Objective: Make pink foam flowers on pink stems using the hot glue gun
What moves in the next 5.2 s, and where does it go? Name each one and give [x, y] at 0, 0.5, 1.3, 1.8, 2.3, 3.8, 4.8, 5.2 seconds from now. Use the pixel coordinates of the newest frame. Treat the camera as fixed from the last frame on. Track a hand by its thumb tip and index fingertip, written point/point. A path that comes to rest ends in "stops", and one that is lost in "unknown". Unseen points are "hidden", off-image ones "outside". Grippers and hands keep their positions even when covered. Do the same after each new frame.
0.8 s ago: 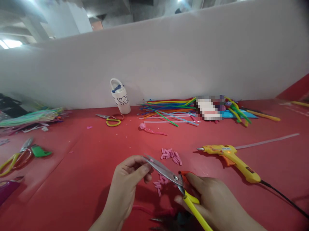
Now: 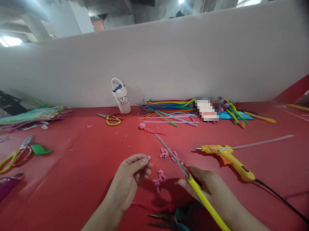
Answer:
large scissors with yellow and red handles: [189, 177] [191, 172] [191, 169] [182, 182] [183, 185] [194, 167] [187, 177] [183, 182]
small pink foam piece: [149, 158] [163, 172] hidden hidden hidden hidden hidden hidden
small pink foam piece: hidden hidden [163, 154] [152, 155] [152, 157] hidden hidden hidden
left hand: [149, 160]/[149, 160] [159, 170]/[164, 174] [163, 155]/[162, 156] [153, 158]/[153, 158] [152, 160]/[152, 159] [159, 163]/[165, 162] [155, 159]/[153, 156] [148, 155]/[148, 157]
right hand: [178, 179]/[196, 188] [182, 171]/[202, 180] [182, 170]/[199, 179] [176, 187]/[190, 184] [175, 189]/[190, 190] [185, 166]/[204, 177] [180, 181]/[194, 181] [178, 187]/[191, 185]

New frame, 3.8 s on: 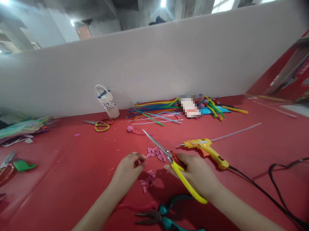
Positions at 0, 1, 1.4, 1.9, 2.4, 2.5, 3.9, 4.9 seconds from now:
large scissors with yellow and red handles: [174, 164] [169, 173] [167, 179] [168, 180] [167, 182] [168, 182] [168, 183] [176, 163]
small pink foam piece: hidden [138, 156] [132, 157] [132, 158] [133, 156] [134, 155] [131, 160] hidden
left hand: [145, 164]/[150, 163] [138, 160]/[136, 158] [130, 158]/[130, 159] [131, 158]/[131, 161] [130, 158]/[131, 161] [128, 156]/[131, 160] [130, 160]/[130, 164] [147, 152]/[152, 150]
right hand: [166, 164]/[183, 171] [162, 179]/[175, 176] [162, 184]/[174, 181] [162, 183]/[174, 185] [160, 186]/[175, 187] [160, 186]/[175, 188] [158, 188]/[174, 193] [167, 166]/[184, 172]

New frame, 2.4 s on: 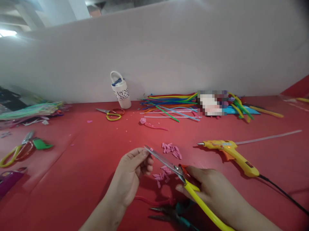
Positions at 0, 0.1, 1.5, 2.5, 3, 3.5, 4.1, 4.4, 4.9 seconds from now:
large scissors with yellow and red handles: [185, 180] [186, 181] [186, 182] [198, 162] [195, 164] [194, 163] [194, 164] [191, 167] [186, 176]
small pink foam piece: hidden hidden hidden hidden [160, 146] [158, 142] [157, 136] stops
left hand: [148, 150]/[149, 154] [145, 148]/[148, 153] [148, 153]/[148, 157] [160, 146]/[166, 145] [161, 147]/[162, 146] [157, 145]/[160, 141] [159, 145]/[159, 148] [154, 150]/[154, 147] [153, 151]/[150, 152]
right hand: [177, 183]/[193, 188] [177, 184]/[194, 189] [175, 186]/[193, 194] [187, 164]/[208, 173] [184, 166]/[203, 174] [183, 165]/[203, 174] [184, 165]/[203, 173] [182, 170]/[200, 176] [179, 180]/[193, 178]

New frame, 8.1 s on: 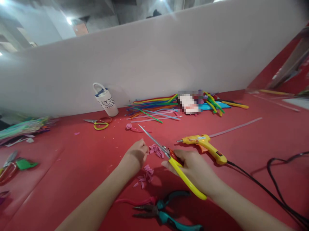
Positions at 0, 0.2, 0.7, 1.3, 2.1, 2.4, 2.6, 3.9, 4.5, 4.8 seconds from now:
large scissors with yellow and red handles: [171, 158] [171, 160] [166, 174] [167, 177] [174, 158] [173, 159] [173, 158] [171, 160] [167, 174] [167, 176]
small pink foam piece: hidden [143, 152] [131, 153] [132, 155] [134, 152] [146, 168] hidden hidden hidden hidden
small pink foam piece: hidden hidden hidden hidden hidden hidden hidden [142, 155] [131, 152] [132, 152]
right hand: [163, 162]/[180, 167] [161, 164]/[178, 169] [160, 183]/[172, 180] [160, 181]/[174, 182] [164, 162]/[179, 168] [164, 162]/[180, 167] [165, 161]/[180, 166] [163, 162]/[181, 167] [161, 179]/[173, 175] [161, 178]/[173, 179]

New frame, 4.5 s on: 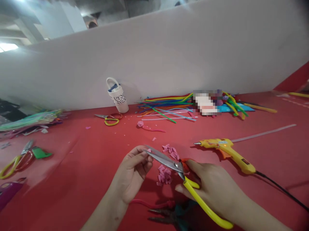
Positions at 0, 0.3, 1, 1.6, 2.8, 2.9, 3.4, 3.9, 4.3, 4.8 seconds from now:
large scissors with yellow and red handles: [185, 178] [185, 180] [189, 182] [188, 183] [197, 158] [198, 157] [194, 159] [189, 165] [184, 180] [186, 182]
small pink foam piece: hidden hidden hidden hidden hidden hidden [165, 147] [154, 152] [149, 153] [149, 153]
left hand: [148, 153]/[145, 150] [148, 154]/[146, 151] [152, 155]/[151, 158] [149, 157]/[150, 160] [154, 148]/[158, 150] [157, 146]/[161, 148] [164, 149]/[163, 149] [155, 157]/[153, 153] [149, 155]/[150, 157] [149, 156]/[149, 158]
right hand: [178, 183]/[191, 179] [178, 182]/[193, 184] [178, 186]/[195, 191] [178, 187]/[193, 192] [186, 162]/[206, 169] [186, 160]/[206, 168] [186, 163]/[205, 170] [181, 170]/[199, 174] [178, 186]/[192, 183] [177, 185]/[193, 187]

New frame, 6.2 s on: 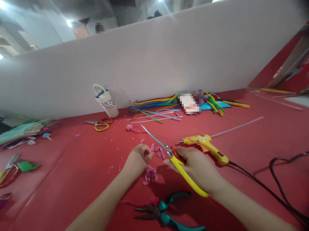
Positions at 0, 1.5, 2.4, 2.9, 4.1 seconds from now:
large scissors with yellow and red handles: [173, 158] [166, 176] [173, 158] [170, 161] [168, 170]
small pink foam piece: [152, 151] [129, 153] hidden hidden hidden
left hand: [154, 155]/[150, 157] [132, 155]/[132, 158] [149, 152]/[153, 153] [154, 142]/[153, 138] [134, 153]/[134, 153]
right hand: [166, 160]/[182, 166] [160, 178]/[175, 182] [165, 161]/[181, 166] [163, 163]/[180, 169] [162, 176]/[173, 173]

